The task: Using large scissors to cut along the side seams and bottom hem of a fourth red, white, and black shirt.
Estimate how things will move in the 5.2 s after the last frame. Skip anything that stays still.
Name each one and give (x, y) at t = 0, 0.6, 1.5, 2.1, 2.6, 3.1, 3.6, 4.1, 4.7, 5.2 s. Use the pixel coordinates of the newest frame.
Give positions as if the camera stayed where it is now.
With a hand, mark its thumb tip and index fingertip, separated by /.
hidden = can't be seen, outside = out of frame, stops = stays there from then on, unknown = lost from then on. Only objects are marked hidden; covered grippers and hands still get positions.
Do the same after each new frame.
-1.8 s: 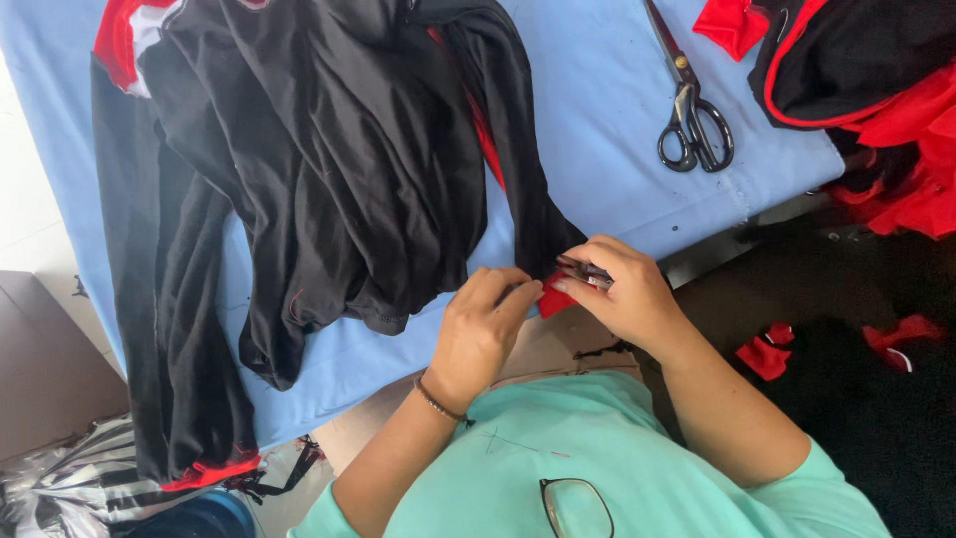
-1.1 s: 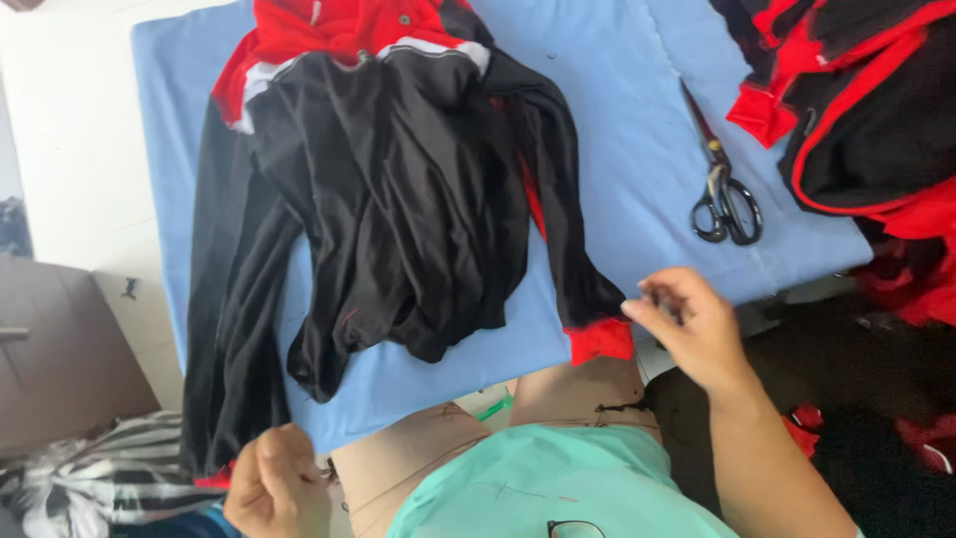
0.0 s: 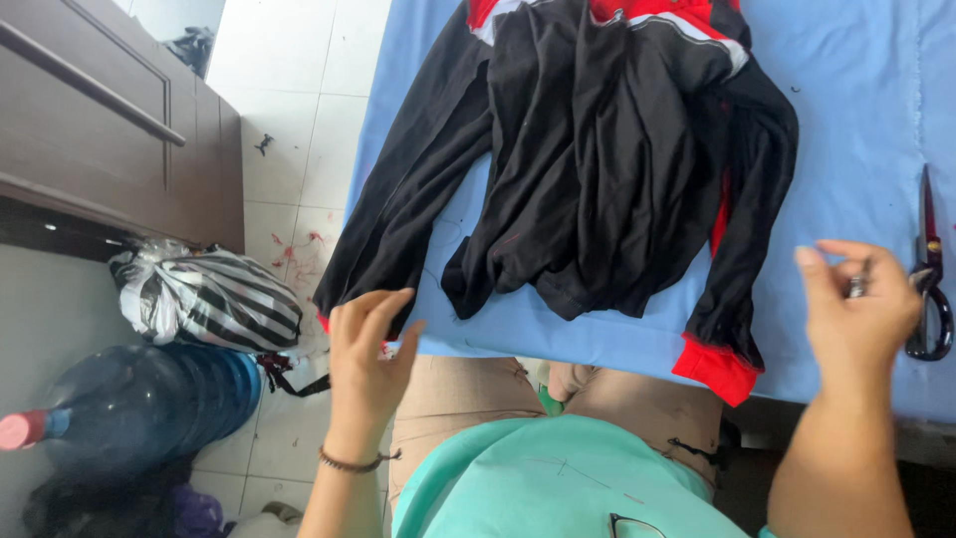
black, red and white long-sleeved shirt: (597, 157) (598, 138) (654, 137) (580, 200) (581, 197) (580, 199) (582, 197) (577, 205) (579, 190) (577, 188)
small thread snips: (857, 282) (609, 294) outside (681, 397) (578, 345) (551, 340) (556, 340) (537, 327) (632, 306) (618, 302)
left hand: (416, 323)/(412, 305) (453, 226)/(466, 214) (240, 107)/(257, 65) (505, 353)/(514, 345) (537, 339)/(536, 343) (532, 345)/(530, 346) (521, 333)/(519, 337) (497, 347)/(501, 352) (519, 291)/(522, 277) (572, 297)/(559, 289)
right hand: (792, 264)/(815, 258) (551, 282)/(590, 260) outside (647, 393)/(644, 371) (579, 360)/(576, 337) (571, 351)/(564, 344) (565, 351)/(565, 340) (551, 336)/(542, 326) (589, 312)/(590, 306) (589, 306)/(593, 307)

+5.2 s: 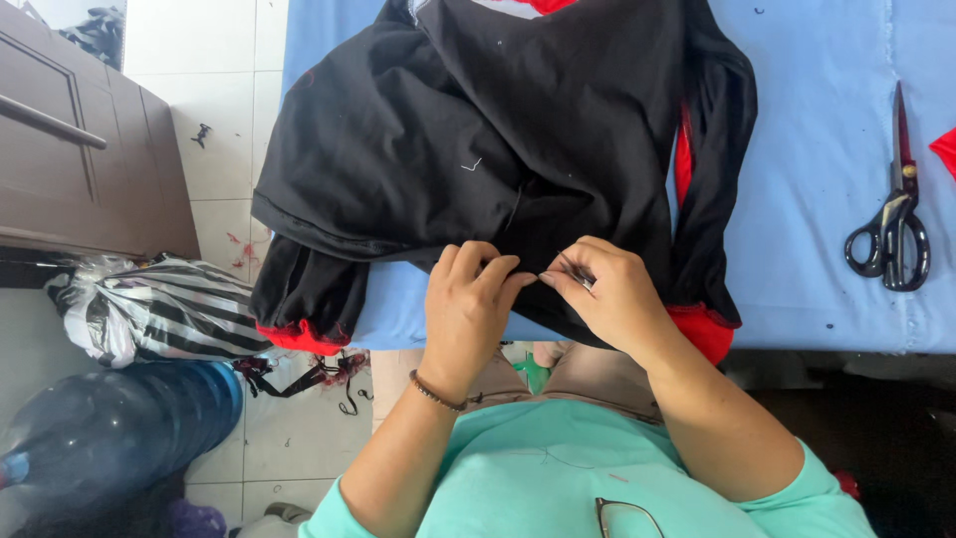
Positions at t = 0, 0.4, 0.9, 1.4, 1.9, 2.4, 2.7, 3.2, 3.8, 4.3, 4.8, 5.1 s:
small thread snips: (580, 276) (570, 270) (505, 269) (579, 274) (588, 277) (591, 268) (596, 264) (596, 260) (601, 288) (762, 237) (829, 212) (878, 164)
left hand: (529, 278)/(515, 271) (489, 261)/(484, 271) (490, 257)/(479, 268) (351, 352)/(350, 378) (491, 283)/(497, 270) (521, 280)/(513, 271) (496, 275)/(498, 276) (515, 284)/(516, 284) (505, 342)/(506, 363) (538, 496)/(532, 524) (403, 350)/(412, 344) (453, 322)/(448, 334)
right hand: (551, 284)/(554, 284) (540, 291)/(551, 258) (516, 283)/(516, 280) (548, 289)/(556, 266) (550, 284)/(550, 276) (556, 278)/(554, 274) (558, 275)/(558, 274) (557, 273)/(559, 271) (556, 302)/(551, 299) (739, 258)/(759, 229) (810, 219)/(835, 198) (844, 169)/(880, 142)

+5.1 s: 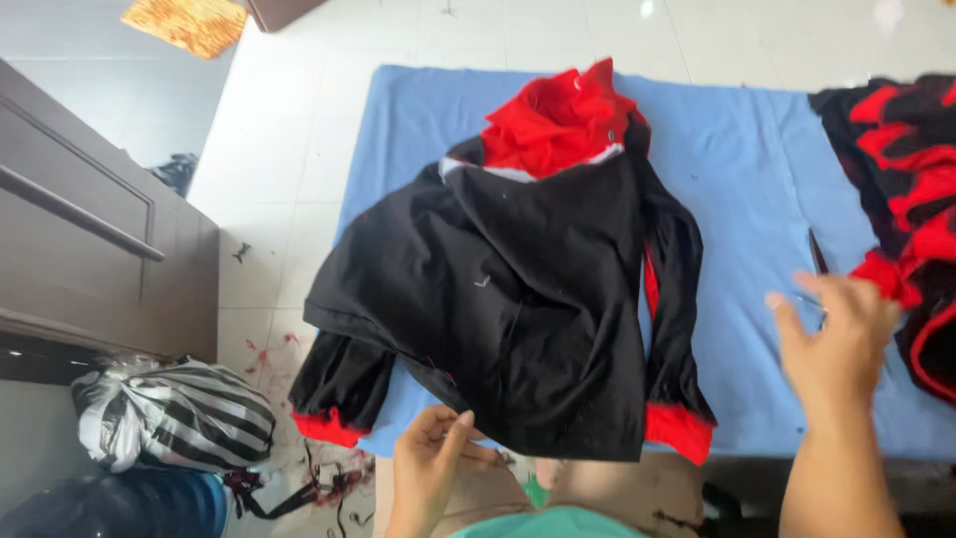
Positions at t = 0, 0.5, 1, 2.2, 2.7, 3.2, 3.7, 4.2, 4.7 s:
black, red and white long-sleeved shirt: (530, 284) (535, 286) (600, 237) (532, 277) stops
small thread snips: (813, 305) (766, 301) (766, 301) (766, 301) (766, 301) (766, 301) hidden hidden hidden
large black-handled tailor scissors: (822, 272) (822, 272) (822, 272) (822, 272) (863, 270) (892, 268) (858, 157) (798, 165) (792, 165)
left hand: (469, 424)/(463, 435) (424, 339)/(420, 308) (399, 18)/outside (505, 387)/(503, 380) (504, 378)/(504, 375) (511, 383)/(504, 377) stops
right hand: (778, 307)/(799, 288) (638, 426)/(629, 408) (811, 467)/(830, 440) (794, 335)/(823, 319) unknown

